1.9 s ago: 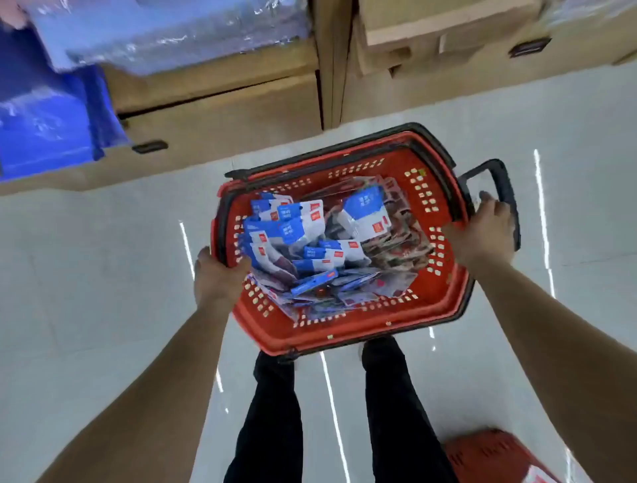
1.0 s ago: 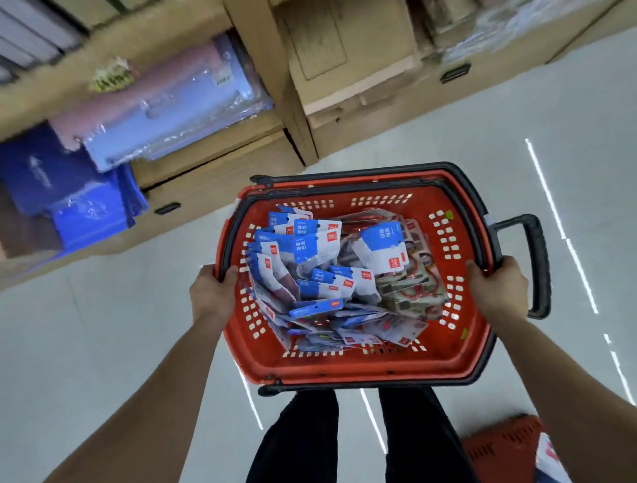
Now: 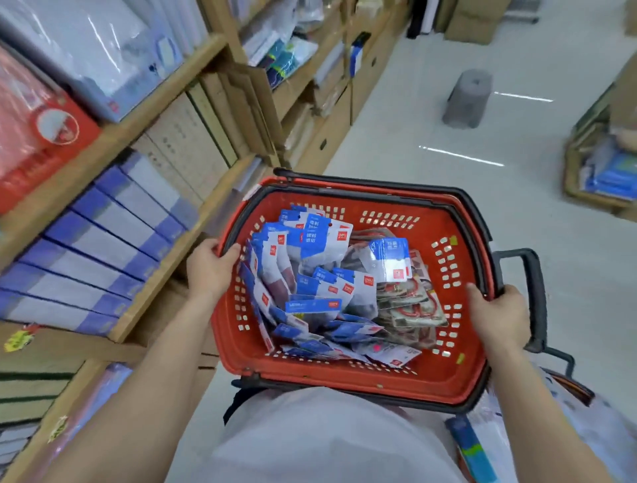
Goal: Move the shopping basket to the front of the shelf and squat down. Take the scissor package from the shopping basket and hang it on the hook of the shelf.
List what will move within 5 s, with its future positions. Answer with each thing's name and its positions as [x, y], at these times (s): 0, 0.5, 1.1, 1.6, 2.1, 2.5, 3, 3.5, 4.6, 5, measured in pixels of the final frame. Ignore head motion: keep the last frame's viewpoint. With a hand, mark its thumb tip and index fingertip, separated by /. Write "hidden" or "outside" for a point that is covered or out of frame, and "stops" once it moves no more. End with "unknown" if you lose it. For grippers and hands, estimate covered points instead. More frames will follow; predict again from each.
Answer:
red shopping basket: [353, 294] [389, 161] [450, 52] outside outside outside outside outside [407, 43] [413, 37]
left hand: [237, 241]/[232, 247] [306, 117]/[301, 125] [383, 21]/[377, 30] outside outside outside outside outside/[414, 2] [387, 61]/[384, 69] [404, 50]/[395, 51]
right hand: [471, 281]/[484, 296] [492, 162]/[501, 175] [532, 53]/[537, 65] outside outside outside outside outside [407, 27]/[410, 26] [411, 38]/[406, 37]

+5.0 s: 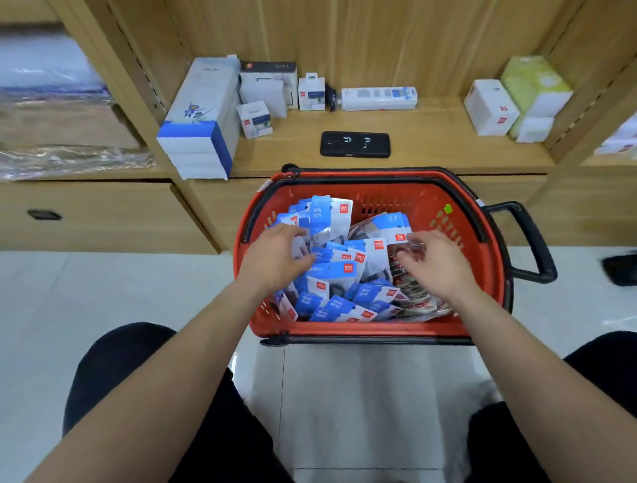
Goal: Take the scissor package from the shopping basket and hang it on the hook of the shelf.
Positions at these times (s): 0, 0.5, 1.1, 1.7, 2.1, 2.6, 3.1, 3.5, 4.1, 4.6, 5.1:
packaged black-handled scissors: hidden hidden [374, 253] [420, 211] [371, 226] [375, 240] [381, 215] [374, 185] [377, 187] [351, 152] outside
packaged black-handled scissors: hidden hidden hidden [447, 222] [381, 235] [371, 224] [361, 212] [353, 202] [336, 199] [297, 169] [169, 97]
packaged scissors with yellow sticker: hidden [338, 276] [335, 271] [325, 218] [339, 223] [342, 244] [346, 226] [324, 203] [320, 197] [270, 171] [143, 108]
left hand: [312, 257]/[302, 233] [332, 266]/[326, 251] [331, 244]/[323, 235] [319, 180]/[305, 161] [337, 185]/[333, 183] [350, 188]/[339, 195] [371, 221]/[357, 203] [343, 186]/[335, 177] [349, 181]/[310, 157] [296, 145]/[266, 124] [159, 69]/[114, 49]
right hand: [400, 257]/[406, 241] [371, 258]/[368, 248] [361, 244]/[363, 239] [446, 172]/[436, 166] [382, 191]/[375, 186] [383, 202]/[381, 204] [390, 174]/[386, 172] [358, 195]/[362, 180] [363, 191]/[374, 177] [359, 148]/[379, 97] [242, 2]/outside

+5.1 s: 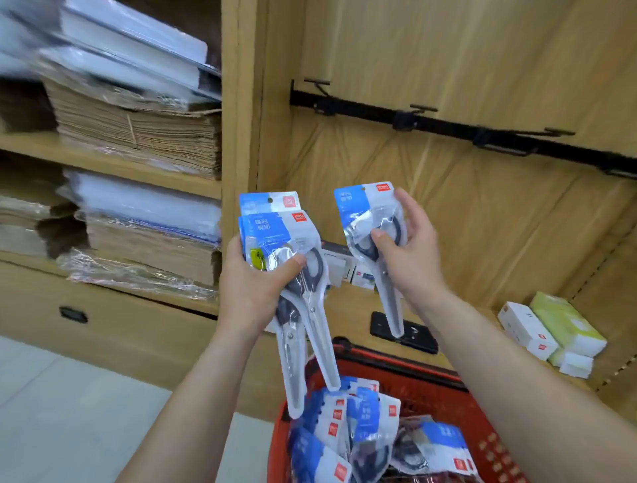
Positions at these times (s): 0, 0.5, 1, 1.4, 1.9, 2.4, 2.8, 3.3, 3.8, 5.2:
packaged black-handled scissors: [375, 244] [313, 156] [308, 158] [289, 151] [289, 151] [289, 151] [289, 151] hidden hidden hidden
packaged black-handled scissors: [299, 281] [247, 253] [242, 256] [244, 259] [273, 251] [280, 258] [304, 191] [308, 154] [308, 158] [304, 153]
packaged scissors with yellow sticker: [274, 284] [176, 216] [159, 217] [172, 231] [209, 247] [215, 248] [198, 242] [192, 229] [187, 230] [239, 243]
left hand: [301, 261]/[274, 240] [257, 243]/[230, 226] [255, 244]/[224, 225] [254, 244]/[226, 228] [264, 243]/[240, 232] [263, 258]/[243, 225] [237, 247]/[221, 222] [245, 246]/[225, 216] [246, 247]/[226, 218] [257, 264]/[239, 224]
right hand: [376, 235]/[392, 190] [324, 155]/[340, 114] [319, 152]/[339, 119] [288, 205]/[289, 187] [270, 267]/[284, 242] [276, 249]/[297, 214] [314, 181]/[325, 144] [314, 145]/[329, 113] [316, 146]/[334, 117] [287, 242]/[303, 211]

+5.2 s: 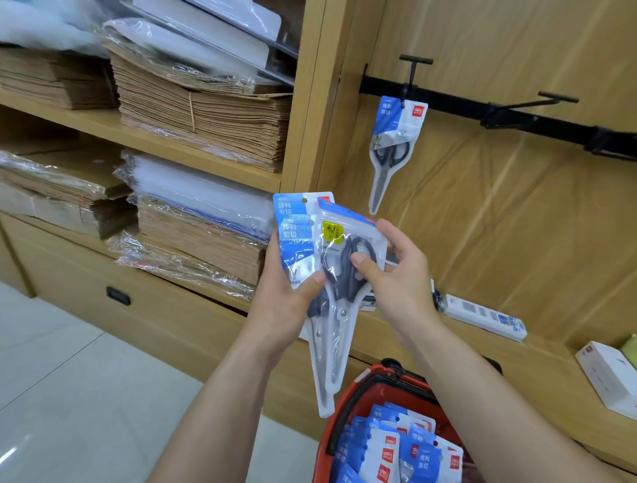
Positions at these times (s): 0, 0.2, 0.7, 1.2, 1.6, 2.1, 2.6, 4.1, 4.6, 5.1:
packaged scissors with yellow sticker: [348, 274] [375, 249] [400, 148] [390, 153] [380, 140] [380, 140] [380, 140] [380, 140] [380, 140] hidden
packaged black-handled scissors: [304, 279] [304, 280] [300, 264] [292, 260] [299, 268] [329, 275] [372, 204] [390, 147] [390, 147] hidden
packaged black-handled scissors: [297, 207] [294, 197] [290, 185] [288, 184] [289, 191] [305, 242] [297, 251] [327, 259] [371, 223] [397, 154]
left hand: [319, 276]/[302, 227] [309, 265]/[288, 222] [306, 253]/[280, 210] [303, 251]/[276, 206] [308, 259]/[280, 219] [327, 266]/[302, 225] [298, 258]/[283, 224] [322, 273]/[320, 258] [338, 265]/[318, 231] [318, 259]/[307, 233]
right hand: [355, 253]/[377, 218] [380, 237]/[405, 189] [404, 142]/[432, 88] [399, 150]/[430, 108] [350, 232]/[358, 206] [344, 260]/[356, 218] [373, 193]/[404, 145] [338, 271]/[347, 227] [369, 234]/[397, 178] [393, 163]/[422, 115]

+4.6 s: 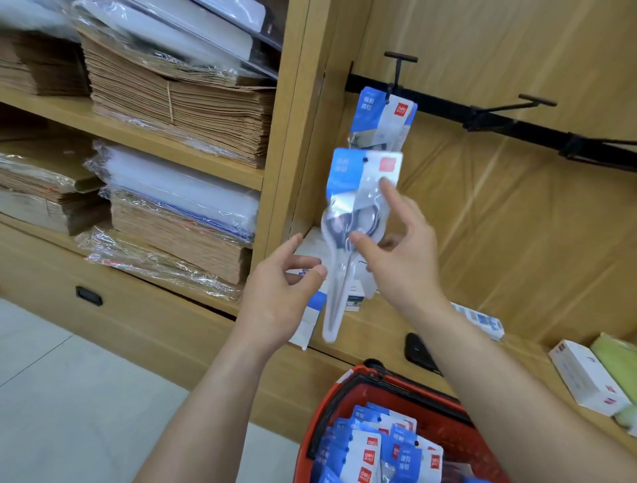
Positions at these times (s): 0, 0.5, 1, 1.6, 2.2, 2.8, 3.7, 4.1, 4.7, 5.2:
packaged black-handled scissors: [354, 221] [381, 152] [363, 165] stops
packaged gray-handled scissors: hidden hidden hidden outside outside [484, 480] outside outside outside [507, 470]
packaged gray-handled scissors: hidden hidden hidden hidden hidden hidden outside outside outside [474, 460]
bunch of packaged red-handled scissors: hidden hidden hidden hidden hidden outside outside outside [419, 479] [455, 446]
left hand: [321, 263]/[301, 228] [300, 257]/[289, 230] [319, 272]/[309, 249] outside/[381, 426] outside/[398, 425] outside/[374, 469] [429, 413]/[432, 400] [453, 426]/[468, 421] [428, 388]/[430, 383] [465, 448]/[460, 409]
right hand: [353, 232]/[381, 176] [377, 161]/[406, 114] [373, 201]/[390, 166] outside outside/[439, 441] [486, 464]/[506, 431] outside/[519, 452] [481, 480]/[478, 453] [451, 460]/[449, 438] [491, 430]/[485, 418]

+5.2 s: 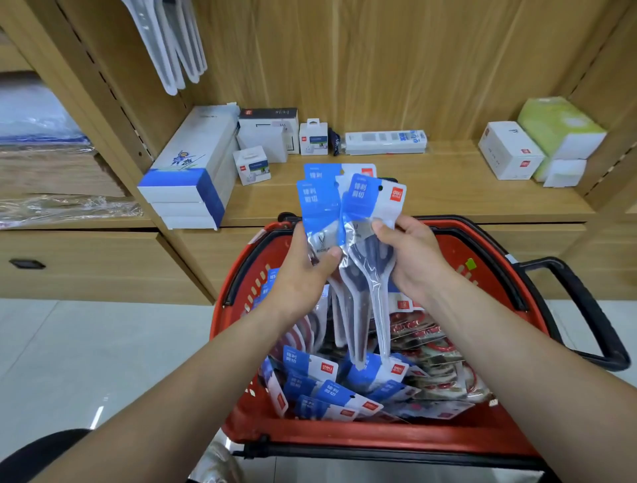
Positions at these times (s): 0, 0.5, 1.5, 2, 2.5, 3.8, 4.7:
packaged gray-handled scissors: [371, 249] [365, 236] [286, 177] outside outside outside hidden
packaged gray-handled scissors: [353, 254] [342, 246] [218, 188] [80, 140] [54, 124] [98, 74] outside
bunch of packaged red-handled scissors: [328, 249] [314, 235] [177, 181] [21, 128] outside [44, 130] [30, 121]
left hand: [336, 246]/[328, 217] [338, 249]/[324, 213] [194, 176]/[179, 154] [45, 130]/[11, 106] [25, 118]/outside [47, 125]/[15, 106] [29, 119]/outside
right hand: [372, 225]/[365, 218] [369, 212]/[367, 204] [299, 142]/[317, 90] outside outside [82, 77]/outside outside

